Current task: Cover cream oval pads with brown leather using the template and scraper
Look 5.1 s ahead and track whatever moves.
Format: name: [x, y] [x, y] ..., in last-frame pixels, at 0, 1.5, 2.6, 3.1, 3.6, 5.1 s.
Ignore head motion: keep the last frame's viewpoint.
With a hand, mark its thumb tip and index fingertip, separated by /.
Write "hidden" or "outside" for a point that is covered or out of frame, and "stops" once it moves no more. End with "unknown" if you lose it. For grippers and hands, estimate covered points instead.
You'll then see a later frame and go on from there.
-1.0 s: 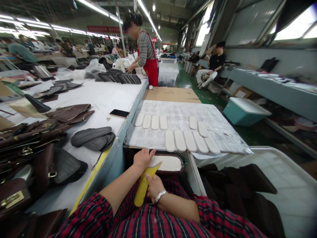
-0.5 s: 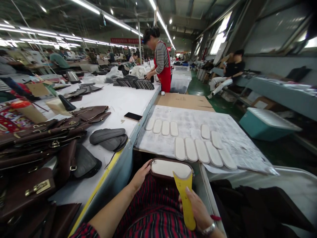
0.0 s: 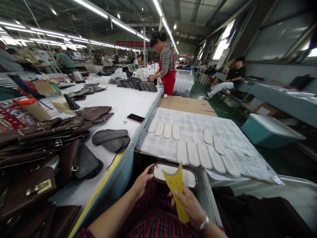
yellow plastic scraper: [177, 190] [151, 174] [152, 149] stops
brown leather bag with cream oval base: [174, 177] [167, 166] [167, 166] [167, 166] [167, 166] hidden
left hand: [154, 174]/[155, 164] [150, 167]/[152, 159] [155, 143]/[153, 141] [141, 131]/[139, 125] [106, 108]/[103, 105] [155, 163]/[153, 162]
right hand: [174, 189]/[173, 192] [144, 178]/[141, 185] [171, 163]/[169, 166] unknown

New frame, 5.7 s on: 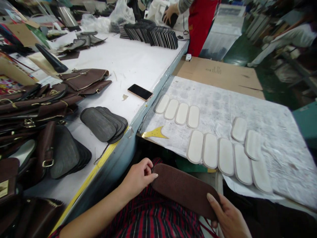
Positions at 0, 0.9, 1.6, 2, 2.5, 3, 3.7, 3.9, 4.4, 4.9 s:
left hand: [157, 174]/[153, 170] [154, 176]/[152, 170] [153, 175]/[150, 168] [153, 179]/[153, 170] [162, 198]/[164, 179] [159, 175]/[157, 171] [163, 167]/[159, 169] [163, 168]/[159, 167] [168, 174]/[167, 163] [183, 202]/[185, 184]
right hand: [207, 195]/[204, 194] [207, 197]/[204, 195] [206, 198]/[203, 197] [206, 200]/[204, 199] [207, 195]/[206, 203] [209, 195]/[207, 202] [208, 195]/[207, 201] [208, 195]/[208, 202] [208, 193]/[207, 202] [212, 191]/[209, 199]

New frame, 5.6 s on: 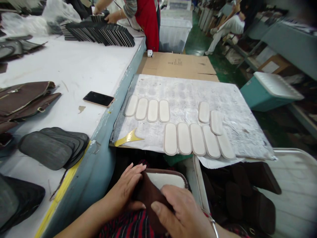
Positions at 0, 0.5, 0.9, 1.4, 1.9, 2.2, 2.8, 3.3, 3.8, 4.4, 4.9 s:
brown leather bag with cream oval base: [163, 180] [156, 181] hidden hidden hidden hidden hidden hidden hidden hidden hidden
brown oval leather piece: [149, 197] [138, 201] [157, 187] [161, 185] [160, 186] [156, 184] [158, 187] stops
right hand: [161, 201]/[169, 210] [140, 204]/[151, 214] [181, 184]/[183, 192] [183, 182]/[189, 194] [189, 185]/[190, 195] [189, 186]/[190, 194] [191, 183]/[193, 195] [198, 198]/[195, 206] [189, 197]/[190, 208] [193, 198]/[194, 207] [189, 198]/[188, 211]

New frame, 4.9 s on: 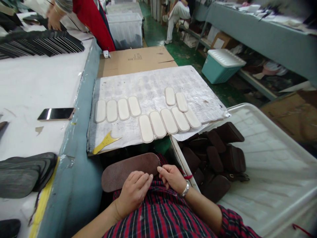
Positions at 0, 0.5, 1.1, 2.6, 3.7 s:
brown oval leather piece: [130, 171] [130, 170] [130, 170] [125, 175] [128, 175]
left hand: [148, 184]/[155, 178] [149, 181]/[153, 177] [147, 180]/[151, 176] [112, 201]/[101, 175] [99, 187]/[106, 174]
right hand: [158, 168]/[162, 178] [155, 155]/[151, 155] [146, 159]/[150, 158] [112, 194]/[104, 174] [153, 168]/[149, 156]

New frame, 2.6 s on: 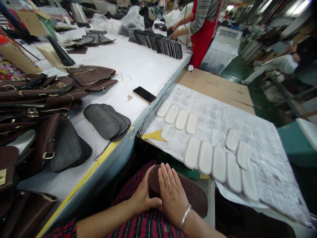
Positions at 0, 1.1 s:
left hand: [161, 205]/[153, 166] [153, 178]/[155, 168]
right hand: [155, 193]/[159, 169] [208, 209]/[206, 191]

